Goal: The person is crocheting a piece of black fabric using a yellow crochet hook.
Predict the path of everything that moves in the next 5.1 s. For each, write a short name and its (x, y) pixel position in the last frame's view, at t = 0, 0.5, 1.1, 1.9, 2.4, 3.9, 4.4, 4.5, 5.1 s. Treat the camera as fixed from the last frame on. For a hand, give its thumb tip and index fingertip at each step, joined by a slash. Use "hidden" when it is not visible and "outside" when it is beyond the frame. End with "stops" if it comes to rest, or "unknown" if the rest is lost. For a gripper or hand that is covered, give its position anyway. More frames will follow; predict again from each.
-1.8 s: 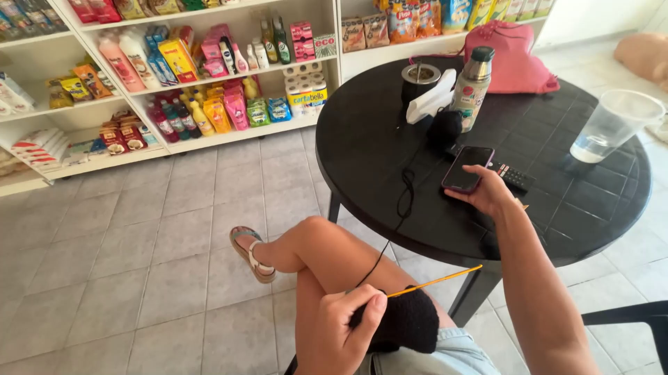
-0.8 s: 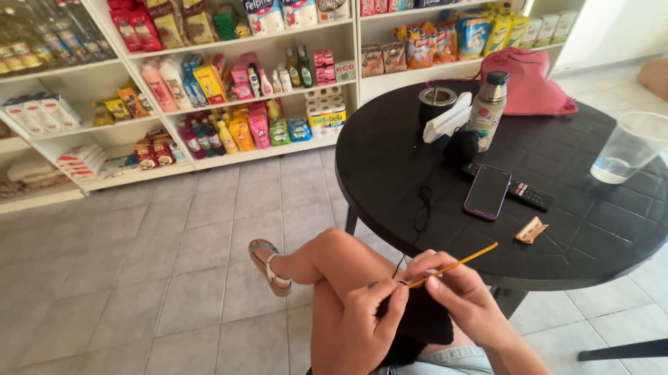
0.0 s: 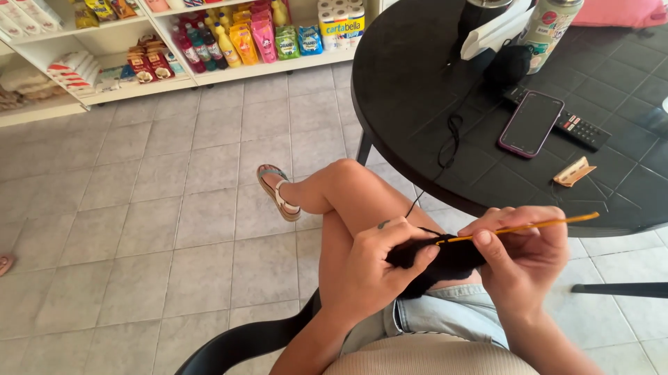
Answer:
yellow crochet hook: (518, 228) (519, 267) (516, 253) (501, 279) (504, 264) (535, 259) (492, 280) (488, 274) (520, 240)
black crocheted fabric: (440, 260) (441, 261) (446, 269) (441, 270) (445, 278) (455, 275) (434, 270) (432, 266) (454, 275)
left hand: (435, 248)/(438, 243) (437, 248)/(434, 237) (448, 261)/(449, 257) (432, 236)/(420, 253) (456, 273)/(466, 251) (453, 261)/(444, 258) (450, 253)/(436, 258) (450, 253)/(447, 245) (437, 259)/(440, 269)
right hand: (481, 232)/(509, 227) (471, 247)/(495, 255) (490, 254)/(508, 256) (478, 267)/(483, 282) (484, 270)/(508, 265) (517, 251)/(544, 257) (465, 262)/(485, 276) (458, 263)/(486, 277) (517, 239)/(536, 239)

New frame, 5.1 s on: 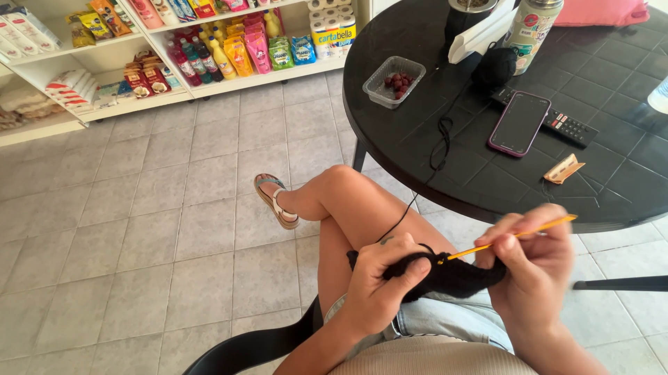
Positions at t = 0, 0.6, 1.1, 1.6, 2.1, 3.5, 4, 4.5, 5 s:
yellow crochet hook: (507, 239) (462, 265) (502, 241) (484, 240) (503, 236) (471, 267) (523, 267) (496, 258) (479, 286)
black crocheted fabric: (444, 276) (427, 272) (440, 288) (436, 292) (437, 280) (427, 270) (441, 285) (444, 284) (426, 277)
left hand: (426, 261)/(430, 270) (428, 254)/(434, 239) (434, 286)/(442, 277) (432, 290)/(434, 291) (417, 257)/(424, 268) (432, 267)/(445, 250) (426, 267)/(438, 277) (427, 259)/(431, 246) (427, 255)/(428, 245)
right hand: (504, 237)/(522, 237) (451, 263)/(472, 269) (500, 243)/(508, 240) (488, 234)/(491, 237) (502, 232)/(511, 235) (453, 274)/(489, 284) (522, 265)/(538, 264) (494, 256)/(510, 263) (447, 273)/(471, 284)

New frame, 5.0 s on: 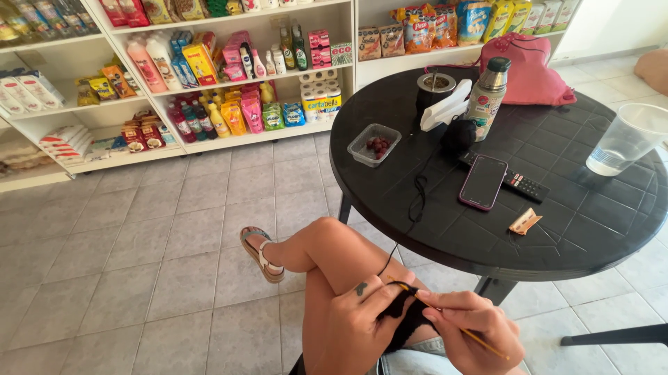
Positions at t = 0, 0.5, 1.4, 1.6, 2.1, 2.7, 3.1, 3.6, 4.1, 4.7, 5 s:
yellow crochet hook: (453, 321) (453, 296) (460, 269) (455, 271) (456, 274) (481, 289) (459, 329) (488, 313) (471, 296) (457, 323) (480, 302)
black crocheted fabric: (407, 315) (421, 318) (418, 326) (419, 330) (423, 318) (422, 313) (410, 313) (430, 328) (431, 327) (416, 323) (435, 333)
left hand: (407, 294)/(407, 285) (417, 307)/(425, 283) (413, 316)/(402, 334) (411, 320)/(395, 337) (416, 305)/(420, 307) (417, 303)/(415, 294) (424, 316)/(421, 288) (415, 317)/(428, 311) (412, 310)/(424, 296) (413, 312)/(423, 287) (423, 325)/(430, 317)
right hand: (425, 311)/(446, 320) (443, 298)/(464, 302) (459, 269)/(466, 270) (455, 266)/(460, 273) (456, 269)/(463, 274) (472, 283)/(493, 288) (440, 312)/(456, 325) (484, 311)/(500, 312) (475, 293)/(484, 298) (443, 331)/(454, 327) (481, 304)/(487, 305)

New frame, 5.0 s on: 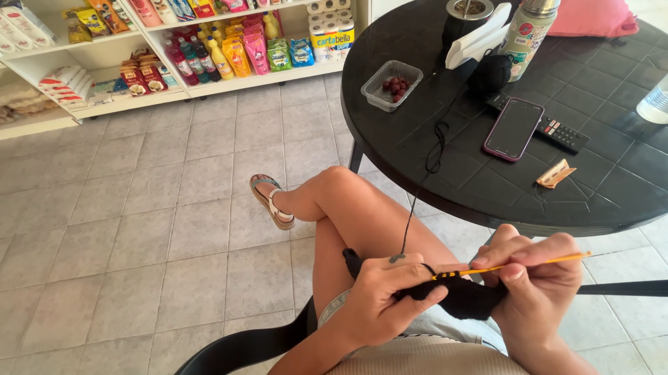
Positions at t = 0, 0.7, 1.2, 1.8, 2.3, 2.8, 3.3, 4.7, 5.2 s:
yellow crochet hook: (511, 266) (496, 244) (490, 241) (485, 284) (473, 288) (512, 271) (487, 300) (497, 244) (518, 256)
black crocheted fabric: (457, 296) (443, 300) (439, 283) (423, 273) (420, 276) (444, 292) (436, 276) (446, 300) (446, 282)
left hand: (444, 288)/(452, 279) (432, 283)/(427, 297) (415, 258)/(420, 267) (410, 250)/(411, 255) (429, 273)/(446, 267) (426, 278)/(420, 294) (421, 252)/(420, 245) (438, 295)/(433, 307) (441, 272)/(441, 267)
right hand: (515, 268)/(519, 268) (501, 237)/(505, 245) (490, 237)/(494, 244) (473, 272)/(467, 291) (459, 285)/(474, 287) (519, 270)/(538, 266) (480, 296)/(495, 305) (499, 231)/(510, 240) (519, 250)/(541, 248)

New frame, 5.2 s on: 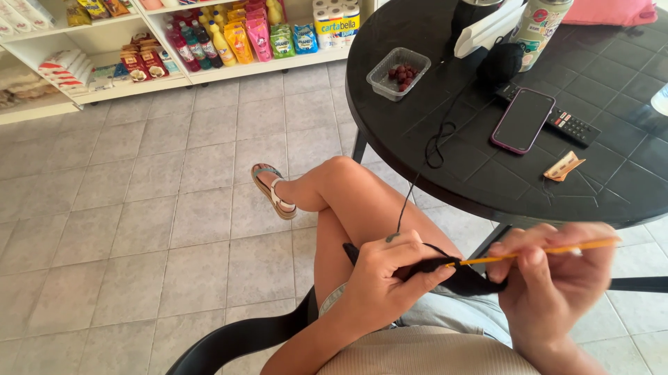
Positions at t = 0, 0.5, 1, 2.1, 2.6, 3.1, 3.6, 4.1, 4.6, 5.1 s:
yellow crochet hook: (530, 253) (501, 298) (505, 278) (482, 290) (531, 266) (524, 250) (474, 250) (500, 244) (480, 277) (488, 268)
black crocheted fabric: (454, 278) (443, 271) (454, 276) (453, 263) (460, 284) (455, 297) (448, 285) (444, 273) (425, 265) (445, 273)
left hand: (450, 267)/(450, 262) (447, 263)/(435, 259) (451, 274)/(463, 252) (443, 259)/(445, 257) (462, 294)/(451, 299) (453, 299)/(469, 295) (443, 274)/(429, 286) (413, 260)/(424, 258) (414, 247)/(416, 248) (432, 261)/(450, 258)
right hand: (532, 247)/(555, 245) (489, 295)/(519, 314) (504, 283)/(534, 284) (470, 289)/(490, 303) (533, 267)/(547, 267) (529, 247)/(539, 246) (479, 247)/(481, 252) (503, 241)/(517, 241) (473, 266)/(490, 301) (474, 262)/(507, 275)

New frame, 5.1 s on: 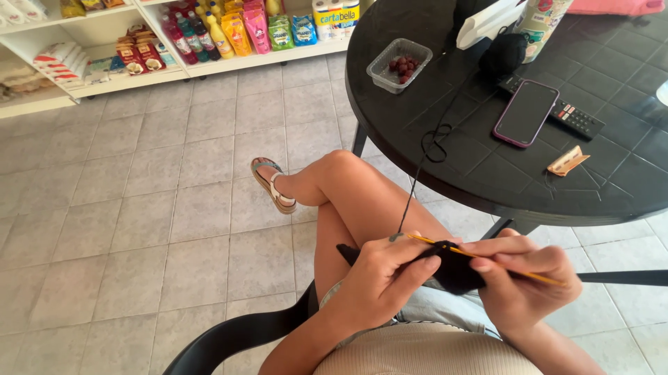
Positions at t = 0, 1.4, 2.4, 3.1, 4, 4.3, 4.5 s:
yellow crochet hook: (491, 262) (470, 273) (520, 240) (515, 243) (469, 276) (513, 270) (542, 279)
black crocheted fabric: (447, 269) (441, 265) (447, 294) (448, 277) (450, 252) (455, 273) (454, 273)
left hand: (434, 257)/(452, 253) (442, 257)/(450, 240) (437, 275)/(458, 279) (437, 265)/(446, 258) (446, 260)/(456, 242) (441, 269)/(456, 256) (440, 265)/(455, 258)
right hand: (476, 256)/(509, 270) (469, 275)/(486, 287) (529, 238)/(535, 240) (526, 238)/(531, 242) (465, 281)/(477, 294) (517, 273)/(544, 275) (537, 276)/(559, 277)

